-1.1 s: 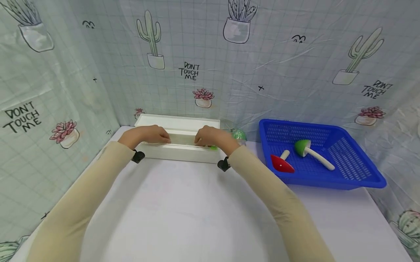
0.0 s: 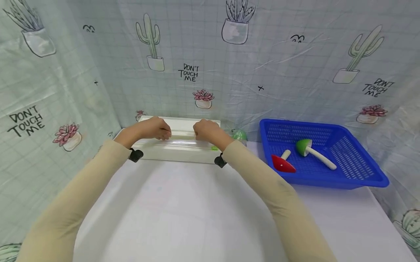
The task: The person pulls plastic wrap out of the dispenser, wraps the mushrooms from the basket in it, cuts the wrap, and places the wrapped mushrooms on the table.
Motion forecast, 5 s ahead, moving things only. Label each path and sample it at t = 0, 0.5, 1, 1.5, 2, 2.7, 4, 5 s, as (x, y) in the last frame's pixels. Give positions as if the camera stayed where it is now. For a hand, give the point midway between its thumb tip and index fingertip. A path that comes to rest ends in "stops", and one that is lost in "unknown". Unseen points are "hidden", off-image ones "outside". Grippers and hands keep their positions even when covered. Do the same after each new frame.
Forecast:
clear plastic wrap sheet: (182, 141) (181, 141) (185, 141) (183, 140) (176, 142) (173, 137) (173, 132) (171, 135)
left hand: (167, 137) (166, 135) (164, 137) (163, 139) (146, 146) (142, 139) (139, 126) (136, 127)
right hand: (196, 137) (198, 136) (204, 139) (201, 138) (199, 139) (201, 139) (198, 129) (196, 131)

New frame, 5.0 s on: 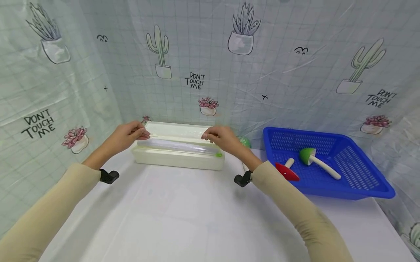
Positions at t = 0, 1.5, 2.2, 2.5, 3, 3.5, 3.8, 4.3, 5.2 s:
clear plastic wrap sheet: (177, 140) (178, 136) (178, 134) (178, 132) (179, 130) (177, 126) (178, 123) stops
left hand: (143, 132) (142, 130) (143, 124) (145, 122) (146, 118) (145, 113) (145, 107) (143, 102) (139, 100)
right hand: (201, 137) (205, 133) (205, 126) (205, 124) (207, 121) (204, 116) (208, 115) (207, 110) (207, 105)

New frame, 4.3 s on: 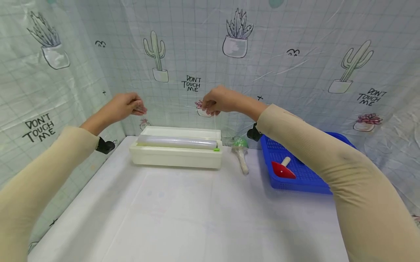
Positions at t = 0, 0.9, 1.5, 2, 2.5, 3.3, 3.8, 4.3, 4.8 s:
left hand: (142, 104) (137, 103) (135, 101) (135, 100) (133, 97) (130, 93) (130, 90) (129, 89) (127, 87)
right hand: (204, 112) (203, 107) (203, 103) (204, 102) (204, 100) (204, 97) (204, 94) stops

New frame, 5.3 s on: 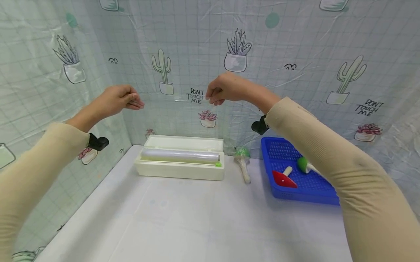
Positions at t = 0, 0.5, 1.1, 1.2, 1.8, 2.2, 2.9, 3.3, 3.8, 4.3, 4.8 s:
clear plastic wrap sheet: (178, 124) (178, 125) (175, 125) (175, 124) (173, 131) (172, 135) (175, 121) (176, 115) (179, 116) (178, 112) (176, 105)
roll of plastic wrap: (180, 156) (180, 157) (180, 157) (180, 157) (179, 157) (178, 156) (179, 157) (179, 150) (181, 148) (183, 146) (180, 150)
left hand: (137, 98) (138, 100) (130, 99) (129, 99) (120, 113) (118, 124) (129, 96) (131, 83) (131, 87) (131, 80) (128, 65)
right hand: (208, 101) (208, 104) (204, 99) (205, 100) (206, 111) (208, 121) (209, 91) (208, 84) (211, 86) (213, 78) (210, 64)

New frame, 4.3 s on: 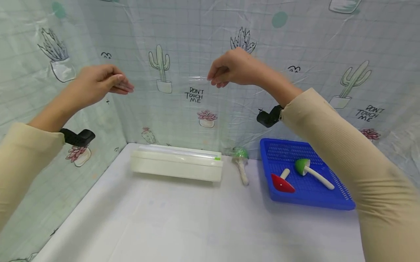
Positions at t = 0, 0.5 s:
left hand: (124, 80) (121, 64)
right hand: (211, 81) (209, 66)

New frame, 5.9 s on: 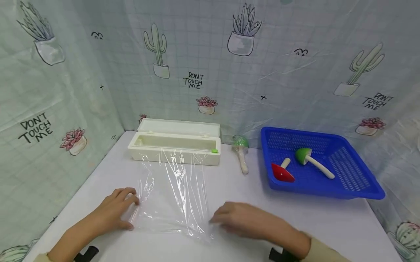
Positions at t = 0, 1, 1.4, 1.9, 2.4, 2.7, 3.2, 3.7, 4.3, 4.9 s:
green-capped toy mushroom: (311, 160) (311, 158) (312, 158) (311, 142) (284, 141) (246, 156) (218, 177) (214, 181) (184, 191) (163, 205)
right hand: (222, 213) (307, 153) (309, 154) (305, 140) (277, 142) (238, 156) (209, 176) (204, 178) (173, 190) (152, 206)

